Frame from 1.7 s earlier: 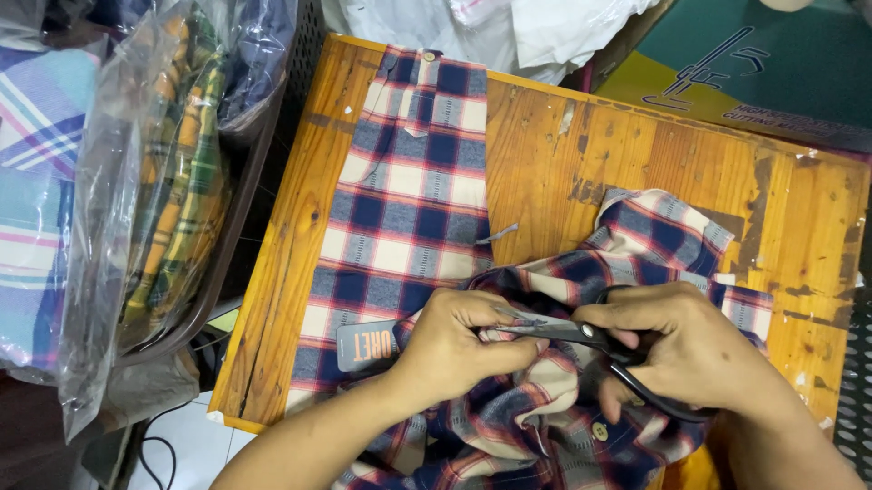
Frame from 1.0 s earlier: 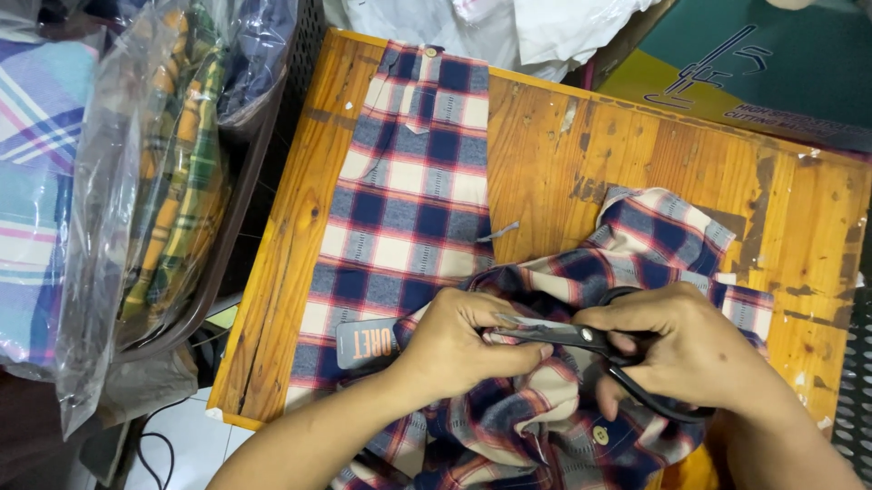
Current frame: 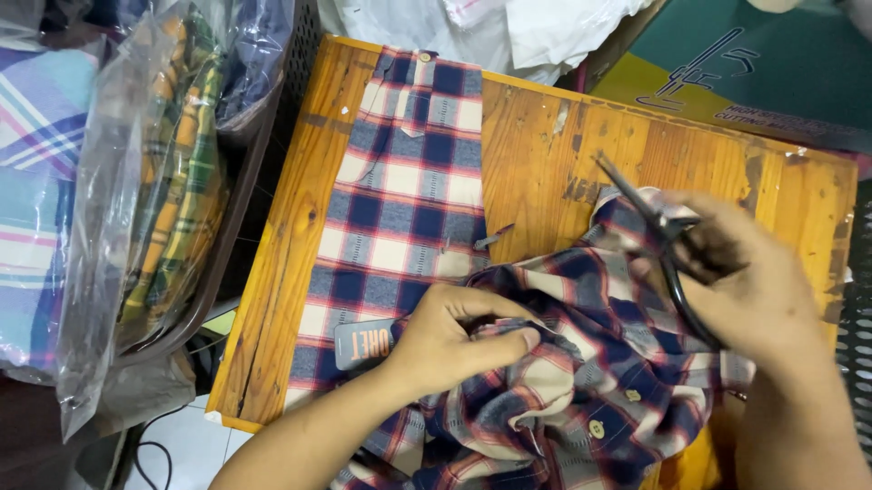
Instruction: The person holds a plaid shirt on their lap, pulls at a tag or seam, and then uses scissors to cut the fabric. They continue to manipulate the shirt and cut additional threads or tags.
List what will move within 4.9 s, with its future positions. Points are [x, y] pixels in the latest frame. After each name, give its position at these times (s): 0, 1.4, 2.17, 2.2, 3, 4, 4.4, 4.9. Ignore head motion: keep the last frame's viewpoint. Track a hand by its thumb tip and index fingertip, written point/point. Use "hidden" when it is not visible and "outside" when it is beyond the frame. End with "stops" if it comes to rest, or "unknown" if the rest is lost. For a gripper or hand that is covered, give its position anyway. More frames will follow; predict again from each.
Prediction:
large black-handled scissors: [662, 245] [650, 273] [613, 299] [612, 300] [624, 270] [633, 345] stops
left hand: [534, 337]/[542, 326] [533, 327]/[532, 332] [549, 344]/[531, 322] [562, 363]/[537, 319] [557, 345]/[557, 338] [537, 359]/[557, 346] [537, 357]/[553, 349] [551, 353]/[552, 350]
right hand: [639, 276]/[657, 204] [583, 310]/[622, 280] [565, 333]/[589, 282] [565, 335]/[588, 283] [590, 342]/[600, 276] [637, 401]/[601, 325] [635, 393]/[601, 321] [629, 391]/[600, 319]

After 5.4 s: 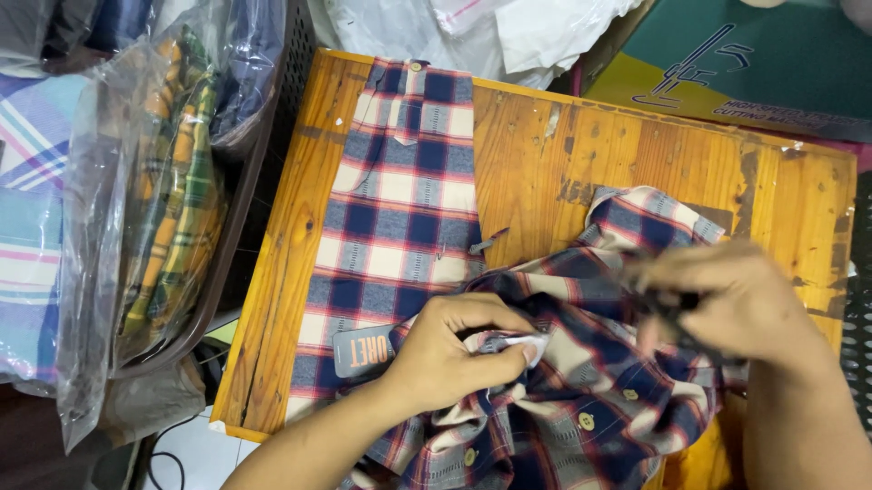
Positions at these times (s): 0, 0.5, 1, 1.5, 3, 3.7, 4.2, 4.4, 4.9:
navy, cream and red plaid shirt: [534, 329] [539, 345] [544, 362] [508, 370] [520, 441] outside outside outside outside
large black-handled scissors: [670, 310] [718, 196] [690, 199] [698, 215] stops
left hand: [536, 348]/[537, 341] [504, 350]/[527, 313] [541, 383]/[523, 393] [544, 484]/[549, 449] [472, 430]/[497, 437] outside outside outside outside
right hand: [641, 310]/[626, 296] [712, 223]/[750, 167] [711, 226]/[717, 180] [477, 260]/[471, 245] outside outside outside outside outside

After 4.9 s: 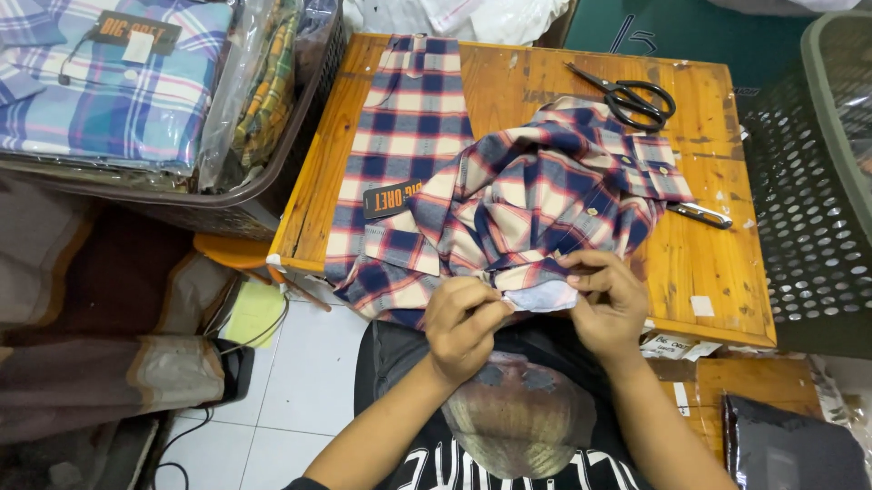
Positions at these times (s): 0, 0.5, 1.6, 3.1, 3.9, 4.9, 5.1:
navy, cream and red plaid shirt: [497, 201] [496, 201] [496, 200] [516, 198] [508, 204] [516, 206] [515, 207]
left hand: [496, 299]/[512, 308] [522, 313]/[510, 266] [557, 280]/[538, 240] [525, 284]/[522, 286] [536, 300]/[541, 294] [547, 294]/[549, 287] [535, 278]/[535, 265]
right hand: [554, 275]/[568, 284] [556, 298]/[549, 304] [571, 269]/[576, 272] [579, 290]/[587, 293] [579, 300]/[587, 286] [599, 276]/[601, 274] [603, 271]/[605, 268]

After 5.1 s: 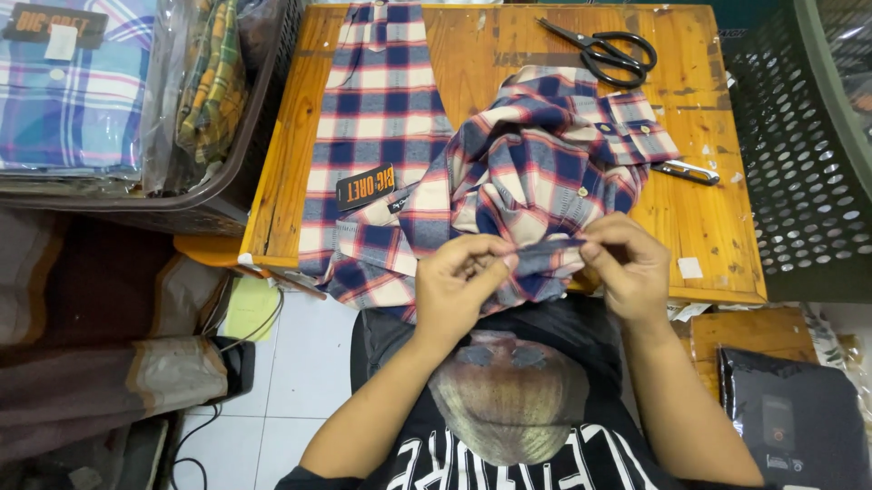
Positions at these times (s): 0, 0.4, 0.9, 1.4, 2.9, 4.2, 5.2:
navy, cream and red plaid shirt: [484, 184] [487, 185] [485, 181] [486, 180] [485, 180] [480, 174] [471, 222]
small black thread snips: [685, 171] [685, 171] [685, 171] [685, 171] [685, 171] [703, 180] [593, 201]
left hand: [509, 258]/[508, 245] [515, 254]/[509, 241] [523, 285]/[526, 297] [540, 272]/[537, 242] [537, 245]/[525, 216] [528, 250]/[535, 235] [534, 266]/[534, 262]
right hand: [581, 243]/[584, 240] [538, 267]/[541, 217] [549, 276]/[547, 286] [536, 252]/[543, 250] [546, 229]/[551, 224] [733, 199]/[733, 191] [555, 263]/[592, 229]

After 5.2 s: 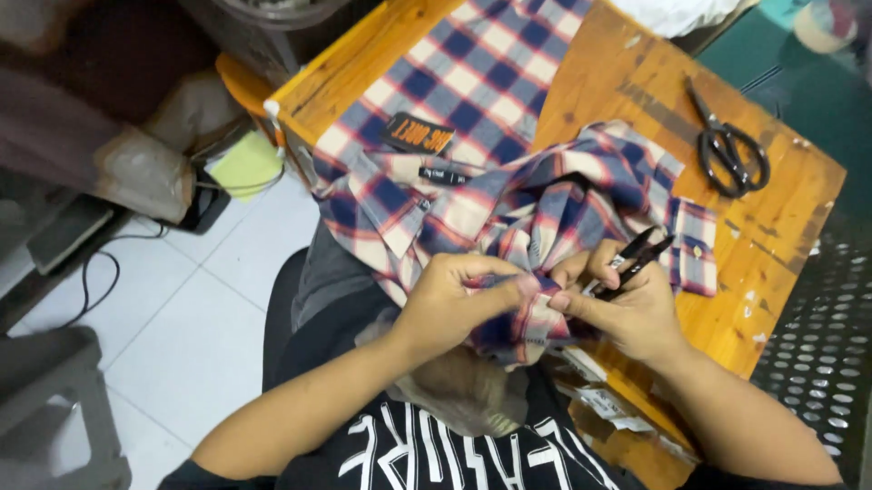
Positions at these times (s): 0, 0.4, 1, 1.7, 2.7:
navy, cream and red plaid shirt: [504, 204] [514, 213] [539, 214] [533, 216] [527, 217]
small black thread snips: [629, 263] [610, 304] [588, 318] [627, 383] [618, 325]
left hand: [536, 284]/[538, 281] [545, 325]/[549, 302] [559, 323]/[573, 315] [568, 323]/[578, 321] [556, 302]/[560, 288]
right hand: [554, 296]/[611, 287] [590, 292]/[595, 298] [599, 289]/[609, 325] [565, 327]/[563, 337] [554, 296]/[561, 291]

